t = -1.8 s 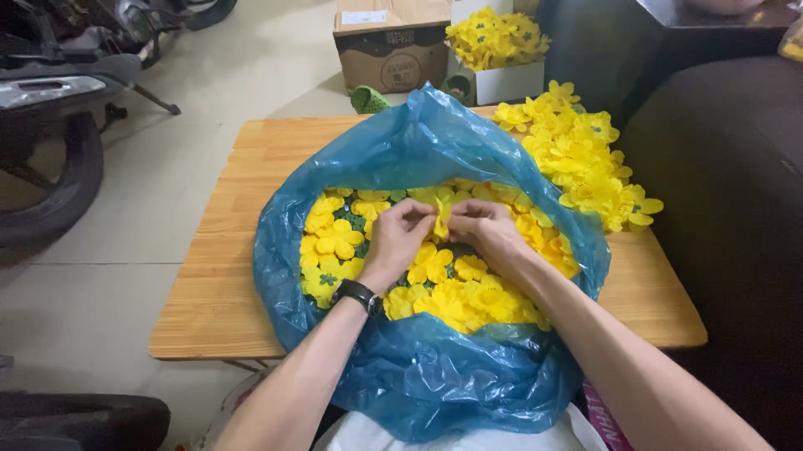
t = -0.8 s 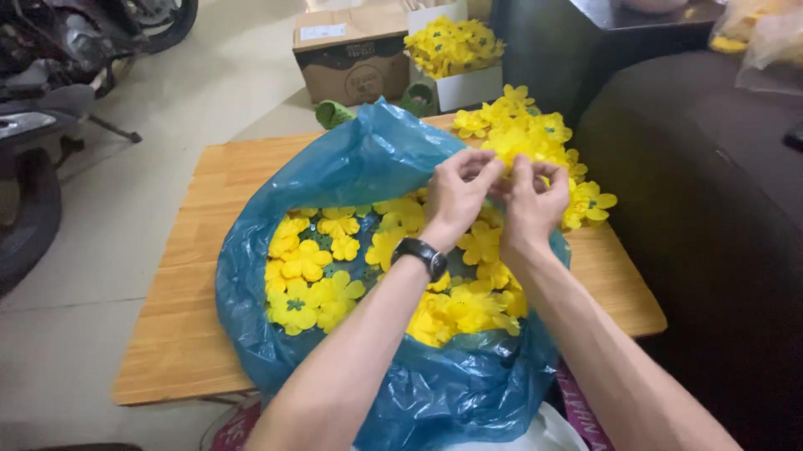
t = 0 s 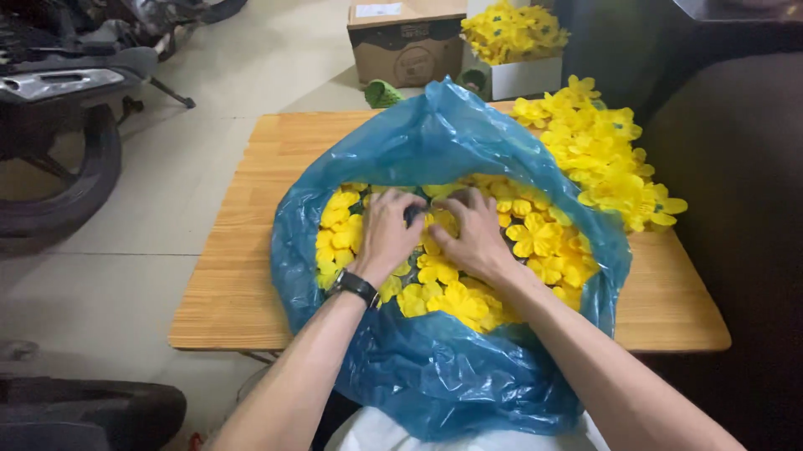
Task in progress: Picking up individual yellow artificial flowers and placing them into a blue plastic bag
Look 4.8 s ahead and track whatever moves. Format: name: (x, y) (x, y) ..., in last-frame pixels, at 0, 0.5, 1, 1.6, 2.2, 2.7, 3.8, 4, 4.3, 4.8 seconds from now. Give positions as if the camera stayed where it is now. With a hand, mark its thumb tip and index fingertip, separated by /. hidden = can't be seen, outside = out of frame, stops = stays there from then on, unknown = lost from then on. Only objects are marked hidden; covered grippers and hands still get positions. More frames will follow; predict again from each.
yellow artificial flower: hidden hidden hidden hidden (402, 211) (416, 220) (426, 223) (425, 222) (426, 221) (450, 210)
left hand: (420, 216)/(424, 206) (414, 228)/(416, 227) (405, 226)/(412, 210) (412, 238)/(400, 215) (393, 232)/(397, 197) (384, 218)/(381, 205) (414, 218)/(423, 205) (412, 217)/(422, 203) (413, 213)/(422, 202) (434, 211)/(442, 199)
right hand: (430, 230)/(435, 207) (448, 214)/(442, 211) (454, 222)/(453, 217) (451, 226)/(459, 217) (422, 247)/(428, 237) (432, 244)/(432, 221) (447, 228)/(443, 226) (447, 264)/(432, 244) (431, 223)/(431, 225) (454, 205)/(458, 201)

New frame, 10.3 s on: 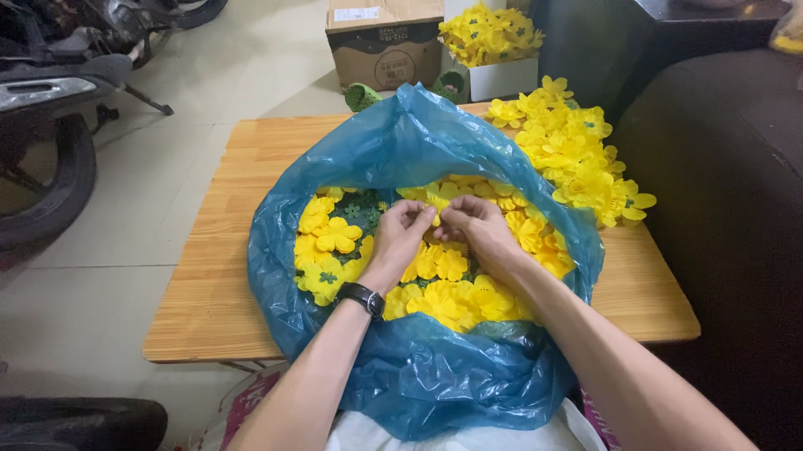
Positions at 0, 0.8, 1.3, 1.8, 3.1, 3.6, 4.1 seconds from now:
left hand: (434, 209)/(432, 209) (436, 201)/(434, 204) (444, 204)/(438, 209) (436, 211)/(426, 205) (443, 205)/(441, 198) (444, 201)/(445, 198) (439, 205)/(442, 204)
right hand: (439, 211)/(441, 212) (447, 197)/(441, 205) (449, 194)/(443, 204) (448, 201)/(452, 205) (433, 206)/(445, 202) (438, 197)/(444, 199) (439, 202)/(444, 205)

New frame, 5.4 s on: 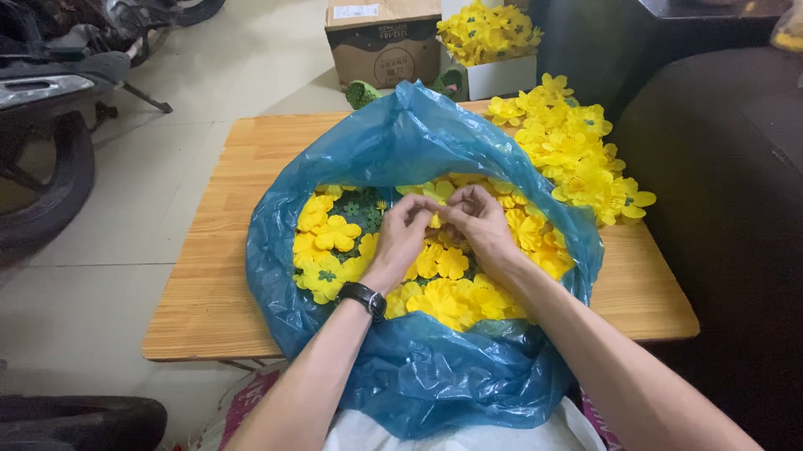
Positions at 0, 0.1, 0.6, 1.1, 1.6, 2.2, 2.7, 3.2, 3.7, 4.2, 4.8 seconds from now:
yellow artificial flower: (437, 198) (436, 196) (419, 200) (414, 200) (401, 203) (405, 202) (405, 202) (404, 203) (400, 201) hidden hidden
yellow artificial flower: hidden hidden hidden hidden hidden hidden (434, 195) (434, 195) (427, 203) (425, 214) (426, 206)
left hand: (429, 211)/(439, 206) (436, 220)/(441, 207) (405, 204)/(412, 193) (429, 205)/(414, 188) (410, 216)/(403, 190) (427, 207)/(407, 185) (428, 211)/(406, 187) (433, 212)/(408, 189) (419, 220)/(401, 191) (400, 192)/(411, 183) (431, 200)/(437, 212)
right hand: (438, 209)/(449, 200) (437, 208)/(444, 205) (430, 215)/(429, 200) (449, 202)/(454, 183) (428, 231)/(443, 219) (432, 209)/(438, 214) (437, 212)/(434, 214) (439, 215)/(437, 216) (446, 201)/(454, 204) (434, 208)/(444, 197) (431, 202)/(442, 196)

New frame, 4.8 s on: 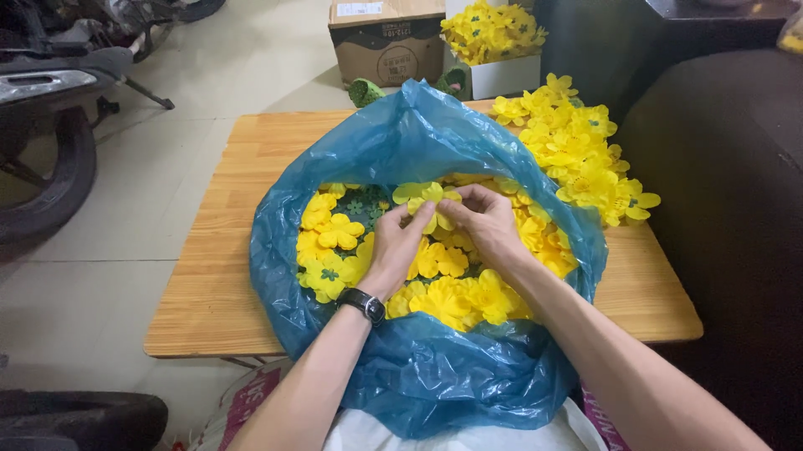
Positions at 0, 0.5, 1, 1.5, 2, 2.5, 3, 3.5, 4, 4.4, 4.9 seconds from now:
yellow artificial flower: (430, 205) (433, 206) (434, 208) (430, 205) (415, 204) (419, 200) stops
left hand: (436, 199)/(441, 211) (437, 199)/(442, 209) (434, 207)/(430, 204) (427, 210)/(433, 199) (403, 204)/(401, 195) (412, 197)/(410, 186) (414, 194)/(412, 183) (416, 197)/(414, 187) (419, 199)/(417, 188) stops
right hand: (436, 202)/(447, 196) (437, 201)/(447, 199) (437, 205)/(446, 203) (437, 202)/(450, 200) (425, 233)/(437, 219) (428, 231)/(439, 221) (439, 222)/(439, 224) (432, 221)/(440, 225) (425, 220)/(434, 225) (441, 212)/(446, 213) (470, 201)/(454, 194)

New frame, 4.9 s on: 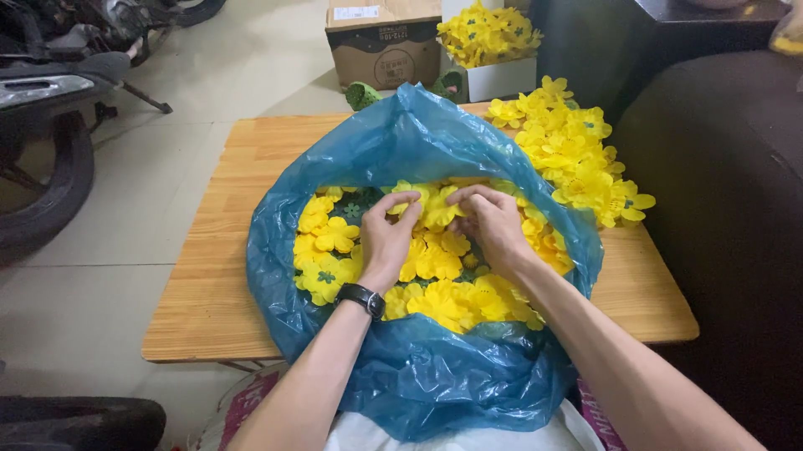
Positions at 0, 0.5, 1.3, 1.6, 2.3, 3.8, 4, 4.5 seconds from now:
yellow artificial flower: (412, 199) (418, 199) (427, 203) (420, 198) (430, 206) (429, 207) stops
left hand: (415, 205)/(417, 194) (412, 217)/(417, 189) (433, 206)/(433, 207) (402, 205)/(391, 197) (419, 217)/(424, 204) (429, 204)/(428, 204) (426, 206)/(428, 207) (436, 208)/(421, 201)
right hand: (466, 203)/(451, 196) (443, 206)/(445, 203) (437, 189)/(454, 209) (458, 187)/(465, 200) (451, 195)/(452, 193) (432, 206)/(439, 209) (429, 208)/(439, 211) (434, 211)/(442, 217)

